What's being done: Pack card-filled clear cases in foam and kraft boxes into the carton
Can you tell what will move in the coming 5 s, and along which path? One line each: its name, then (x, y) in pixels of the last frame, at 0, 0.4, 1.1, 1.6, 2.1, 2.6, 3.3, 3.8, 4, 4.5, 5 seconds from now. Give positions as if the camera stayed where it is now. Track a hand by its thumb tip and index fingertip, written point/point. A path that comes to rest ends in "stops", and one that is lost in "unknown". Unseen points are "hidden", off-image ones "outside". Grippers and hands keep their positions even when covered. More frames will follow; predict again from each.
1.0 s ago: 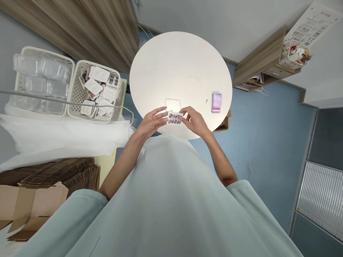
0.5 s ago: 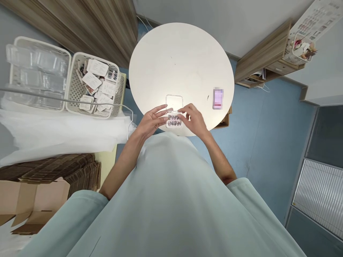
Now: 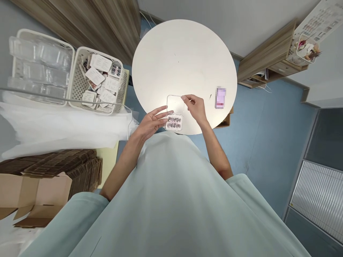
clear plastic hinged case: (174, 117) (171, 115) (173, 114) (162, 112) (157, 112) (155, 112) hidden hidden hidden hidden hidden
white card of dark press-on nails: (174, 123) (171, 116) (173, 114) (162, 112) (157, 112) (155, 112) hidden hidden hidden hidden hidden
white foam sheet: hidden hidden hidden hidden hidden hidden (72, 127) (64, 125) (60, 124) (51, 127) (117, 99)
left hand: (169, 120)/(168, 107) (162, 108)/(165, 104) (167, 110)/(166, 101) (160, 116)/(157, 112) (153, 115)/(153, 114) (152, 117)/(152, 114) (86, 130)/(77, 130) unknown
right hand: (181, 94)/(180, 100) (178, 117)/(177, 114) (178, 117)/(181, 119) (165, 115)/(170, 117) (161, 116)/(162, 117) (162, 116)/(162, 117) (95, 125)/(97, 123) (78, 132)/(86, 129) (75, 130)/(85, 126) (63, 120)/(84, 115) (143, 119)/(147, 111)

